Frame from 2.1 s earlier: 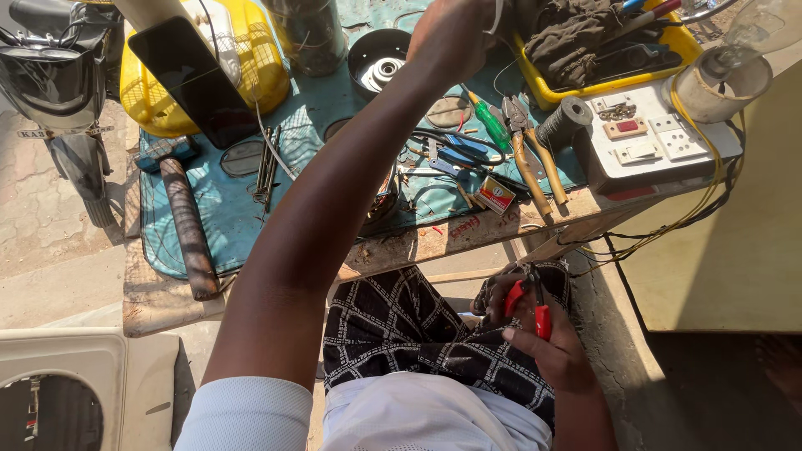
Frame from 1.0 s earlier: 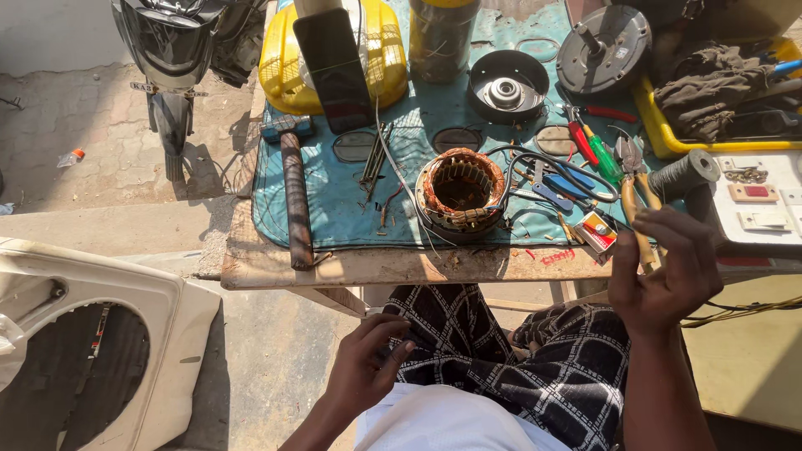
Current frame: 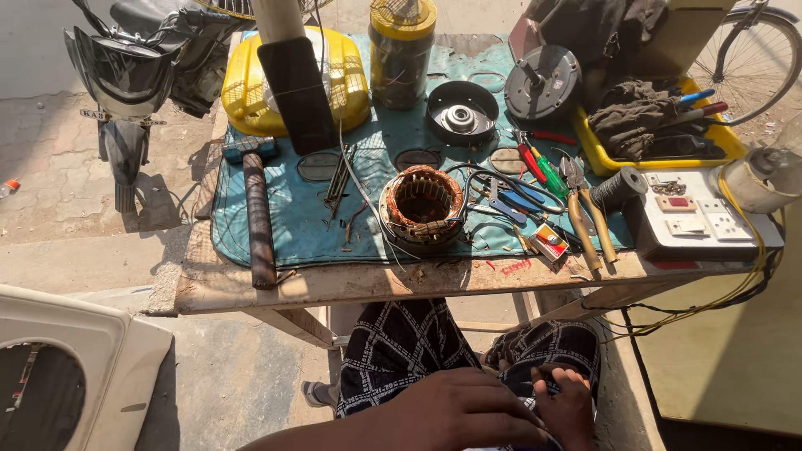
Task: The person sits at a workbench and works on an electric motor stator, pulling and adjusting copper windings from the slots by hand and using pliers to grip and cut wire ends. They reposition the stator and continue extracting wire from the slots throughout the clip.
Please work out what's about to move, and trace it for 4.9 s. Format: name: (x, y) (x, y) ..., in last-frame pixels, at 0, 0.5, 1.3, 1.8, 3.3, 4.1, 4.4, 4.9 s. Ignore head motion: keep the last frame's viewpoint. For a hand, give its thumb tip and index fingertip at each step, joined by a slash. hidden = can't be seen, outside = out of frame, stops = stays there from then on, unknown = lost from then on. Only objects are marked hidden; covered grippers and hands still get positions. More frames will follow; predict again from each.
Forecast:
left hand: outside/(526, 432) (413, 363)/(395, 324) (530, 421)/(546, 388) (414, 366)/(453, 349) (306, 232)/(270, 218) (326, 260)/(306, 250) (389, 254)/(380, 233) (399, 255)/(401, 235)
right hand: (532, 372)/(544, 367) (511, 362)/(525, 354) (511, 368)/(523, 351) (482, 378)/(506, 342) (517, 321)/(567, 311) (459, 314)/(488, 278) (416, 266)/(486, 204) (411, 265)/(486, 207)

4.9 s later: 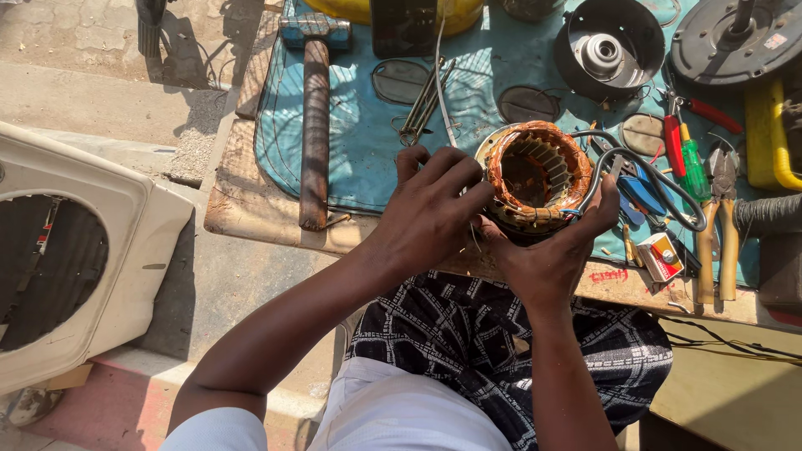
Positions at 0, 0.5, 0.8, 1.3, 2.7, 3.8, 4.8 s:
black motor lead cable: (633, 158) (633, 158) (633, 158) (633, 158) (624, 153) (686, 178) (655, 206)
left hand: (474, 214)/(486, 192) (485, 205)/(494, 188) (473, 199)/(483, 187) (463, 175)/(478, 157) (430, 279)/(424, 264) (679, 222)/(673, 215) (625, 284)/(639, 270)
right hand: (480, 223)/(604, 184) (482, 228)/(605, 189) (476, 229)/(607, 183) (491, 241)/(607, 191) (574, 131)/(571, 101) (718, 251)/(732, 231) (642, 278)/(659, 266)

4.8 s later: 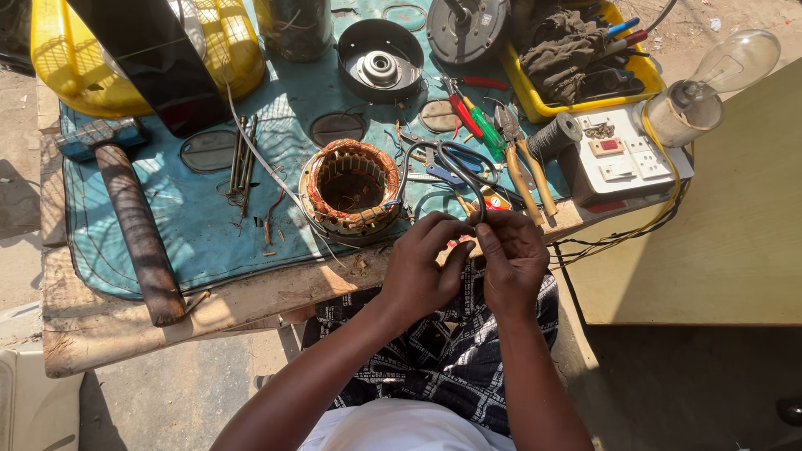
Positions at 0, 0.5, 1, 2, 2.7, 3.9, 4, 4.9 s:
red-handled wire cutters: (461, 100) (461, 100) (461, 100) (515, 276) (504, 265) (493, 263) stops
black motor lead cable: (459, 173) (449, 168) (441, 170) (451, 169) (449, 172) (444, 165) stops
left hand: (467, 242)/(470, 227) (455, 231)/(476, 211) (452, 230)/(476, 205) (474, 224)/(482, 209) (476, 224)/(480, 215) (476, 235)/(477, 215) (475, 232)/(476, 215) (469, 237)/(480, 212)
right hand: (484, 231)/(491, 216) (496, 219)/(498, 204) (459, 138)/(474, 73) (514, 301)/(520, 254) (499, 288)/(513, 245) (493, 284)/(502, 251) (495, 282)/(504, 246) (496, 283)/(508, 241)

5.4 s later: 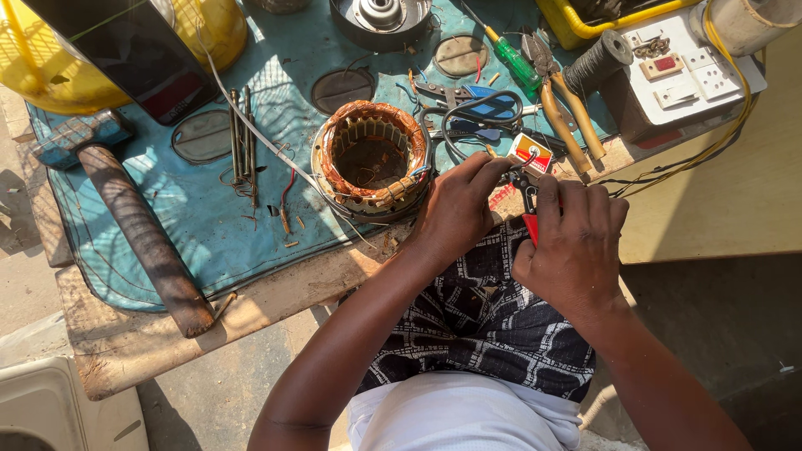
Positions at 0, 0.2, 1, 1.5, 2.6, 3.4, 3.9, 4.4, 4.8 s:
red-handled wire cutters: (530, 207) (526, 205) (545, 209) (558, 210) (533, 242) (535, 239) (530, 231) (543, 216) (541, 223)
left hand: (489, 199)/(509, 159) (487, 198)/(509, 160) (498, 197)/(503, 162) (503, 185)/(496, 170) (512, 190)/(518, 193) (511, 190)/(512, 187) (507, 183)/(508, 176) (514, 180)/(514, 171) (512, 185)/(516, 170)
right hand: (537, 241)/(545, 181) (536, 234)/(542, 182) (548, 237)/(525, 206) (552, 238)/(530, 199) (534, 282)/(505, 243) (538, 279)/(505, 243) (533, 262)/(503, 232) (534, 243)/(512, 225) (548, 254)/(523, 234)

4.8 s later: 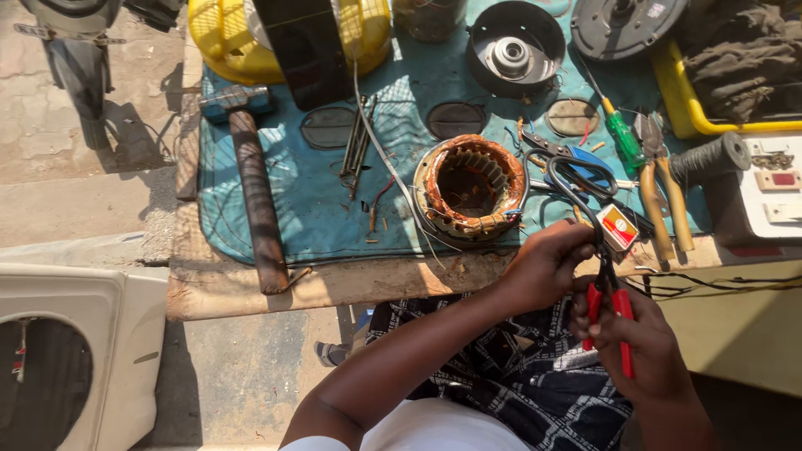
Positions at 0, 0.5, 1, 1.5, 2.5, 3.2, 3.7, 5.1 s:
red-handled wire cutters: (608, 297) (611, 302) (610, 301) (611, 303) (618, 304) (629, 303) (631, 302) (619, 306)
black motor lead cable: (560, 178) (562, 180) (562, 181) (563, 182) (568, 181) (570, 185) (571, 186) (590, 180)
left hand: (589, 251)/(598, 238) (592, 257)/(600, 250) (591, 261)/(606, 253) (593, 260)/(603, 252) (592, 264)/(610, 252) (595, 268)/(610, 259) (592, 270)/(622, 253) (590, 269)/(607, 258)
right hand: (608, 330)/(585, 302) (617, 350)/(585, 306) (612, 344)/(590, 307) (591, 328)/(590, 315) (601, 331)/(600, 317) (629, 337)/(612, 316) (620, 331)/(618, 320) (610, 322)/(608, 322)

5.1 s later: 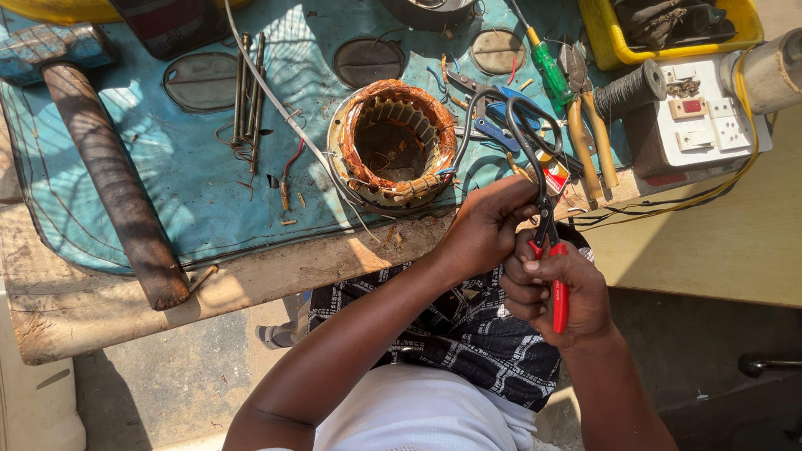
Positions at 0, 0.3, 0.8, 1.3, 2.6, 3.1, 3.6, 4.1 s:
red-handled wire cutters: (549, 248) (551, 249) (560, 246) (559, 251) (569, 256) (548, 70) (541, 56) (541, 56)
black motor lead cable: (514, 119) (516, 117) (515, 121) (519, 120) (532, 124) (478, 116) stops
left hand: (519, 212)/(534, 200) (523, 212)/(535, 200) (523, 216)/(545, 199) (525, 217)/(546, 198) (520, 221)/(543, 202) (515, 190)/(517, 193) (503, 182)/(510, 203) (500, 187)/(503, 201)
right hand: (540, 264)/(539, 263) (549, 268)/(538, 264) (565, 271)/(543, 260) (552, 267)/(547, 267) (568, 282)/(549, 269) (531, 86)/(568, 48) (511, 210)/(523, 195) (540, 161)/(549, 159)

